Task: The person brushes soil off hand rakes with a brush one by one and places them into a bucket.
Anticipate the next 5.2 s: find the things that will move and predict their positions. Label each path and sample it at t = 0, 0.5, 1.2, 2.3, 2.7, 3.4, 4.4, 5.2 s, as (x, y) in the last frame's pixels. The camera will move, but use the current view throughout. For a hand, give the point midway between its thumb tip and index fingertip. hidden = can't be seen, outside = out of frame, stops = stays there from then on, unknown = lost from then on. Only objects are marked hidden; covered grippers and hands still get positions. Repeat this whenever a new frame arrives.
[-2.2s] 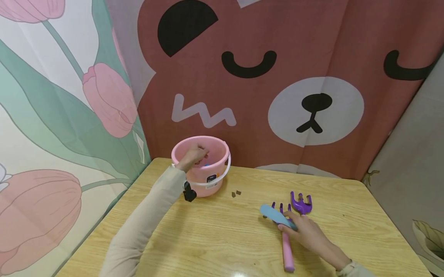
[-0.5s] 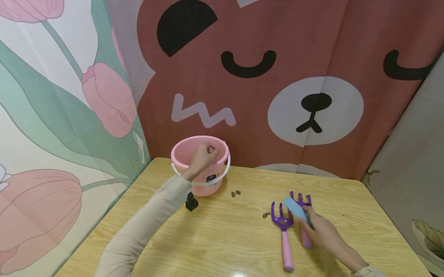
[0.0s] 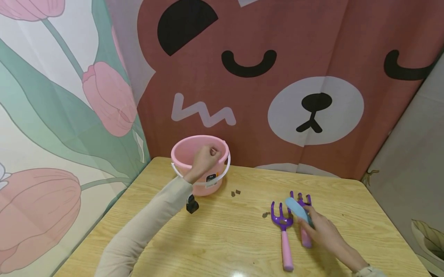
left hand: (220, 155) (224, 157) (228, 157) (237, 168) (240, 177) (242, 182) (245, 191) (250, 200)
right hand: (303, 214) (303, 213) (303, 219) (304, 221) (307, 223) (308, 223) (309, 221) (310, 219)

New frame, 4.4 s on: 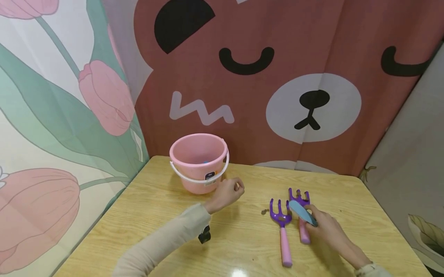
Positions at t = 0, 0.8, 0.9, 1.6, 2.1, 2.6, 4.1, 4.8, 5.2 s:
left hand: (244, 189) (249, 198) (250, 200) (259, 212) (266, 221) (275, 228) (285, 245) (283, 242) (281, 239)

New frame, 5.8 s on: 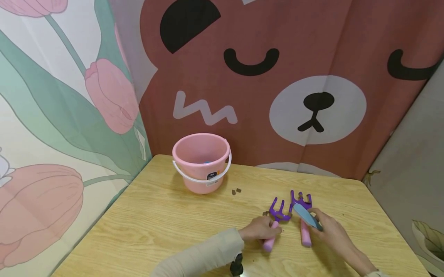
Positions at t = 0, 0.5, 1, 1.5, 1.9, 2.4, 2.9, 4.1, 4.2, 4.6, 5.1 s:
light blue brush: (307, 217) (305, 215) (299, 212) (291, 209) (288, 207) (283, 204) (279, 197) stops
purple hand rake with pink handle: (275, 225) (273, 221) (268, 216) (260, 210) (254, 207) (249, 204) stops
left hand: (279, 234) (277, 233) (273, 222) (266, 215) (260, 211) (256, 209) stops
right hand: (311, 221) (308, 219) (304, 216) (296, 213) (293, 210) (287, 207) (282, 201) (281, 204) (282, 204) (282, 203) (284, 200)

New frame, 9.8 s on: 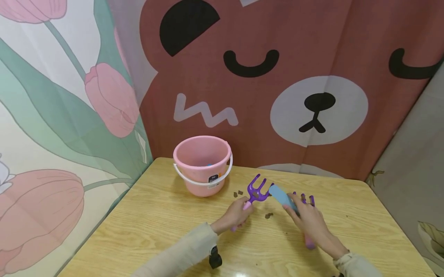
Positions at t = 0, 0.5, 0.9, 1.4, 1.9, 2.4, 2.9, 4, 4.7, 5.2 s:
light blue brush: (283, 198) (284, 207) (286, 205) (284, 201) (274, 199) (271, 201) (274, 197) (281, 208) (279, 210) (278, 210)
right hand: (288, 202) (288, 208) (290, 206) (288, 203) (278, 201) (274, 204) (278, 201) (285, 210) (283, 212) (282, 213)

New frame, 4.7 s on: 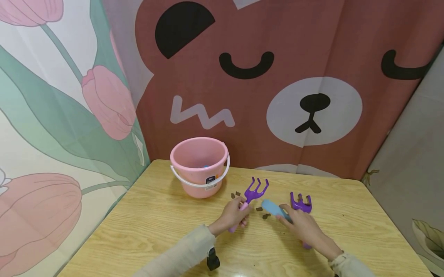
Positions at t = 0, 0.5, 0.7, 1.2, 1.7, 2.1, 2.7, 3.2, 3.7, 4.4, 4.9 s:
light blue brush: (276, 210) (275, 210) (274, 211) (274, 211) (273, 210) (273, 201) (262, 202) (278, 189) (264, 201) (262, 201) (278, 192)
left hand: (253, 208) (253, 208) (253, 209) (253, 208) (253, 207) (253, 209) (255, 211) (254, 216) stops
right hand: (280, 212) (279, 213) (279, 213) (279, 214) (277, 211) (279, 207) (269, 210) (283, 196) (271, 210) (270, 208) (284, 200)

